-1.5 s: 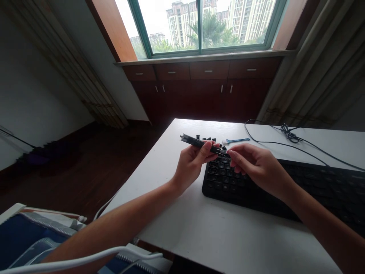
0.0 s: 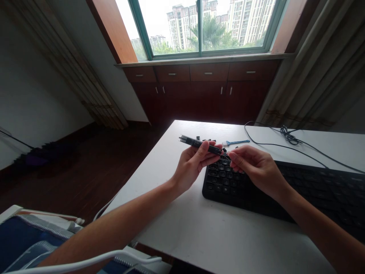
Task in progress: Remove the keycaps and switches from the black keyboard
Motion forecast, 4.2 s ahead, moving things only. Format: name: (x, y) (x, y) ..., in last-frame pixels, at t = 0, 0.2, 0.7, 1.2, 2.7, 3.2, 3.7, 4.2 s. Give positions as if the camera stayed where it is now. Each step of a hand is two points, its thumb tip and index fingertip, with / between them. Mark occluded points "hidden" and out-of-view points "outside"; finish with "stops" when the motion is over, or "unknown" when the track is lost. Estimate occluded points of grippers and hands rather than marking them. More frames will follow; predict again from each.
long black spacebar keycap with wire: (202, 146) (203, 146) (207, 148) (211, 149) (210, 153) (213, 154) (221, 152) (228, 153)
left hand: (208, 142)/(217, 143) (207, 142)/(217, 142) (213, 146)/(223, 144) (219, 157)/(217, 142) (217, 157)/(219, 145) (219, 160)/(221, 149) (219, 154)/(218, 148) (222, 157)/(223, 154)
right hand: (229, 159)/(230, 158) (230, 156)/(227, 156) (226, 158)/(220, 156) (228, 160)/(227, 149) (228, 162)/(227, 154) (225, 165)/(223, 155) (242, 145)/(241, 145) (240, 148)/(238, 142)

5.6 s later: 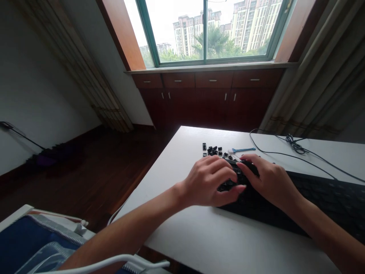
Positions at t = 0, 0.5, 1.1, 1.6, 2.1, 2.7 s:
long black spacebar keycap with wire: (242, 165) (242, 165) (238, 166) (235, 176) (236, 180) (238, 179)
right hand: (241, 166)/(240, 159) (241, 169)/(242, 162) (240, 171)/(237, 165) (247, 182)/(240, 176) (244, 187)/(237, 175) (242, 186)/(240, 181)

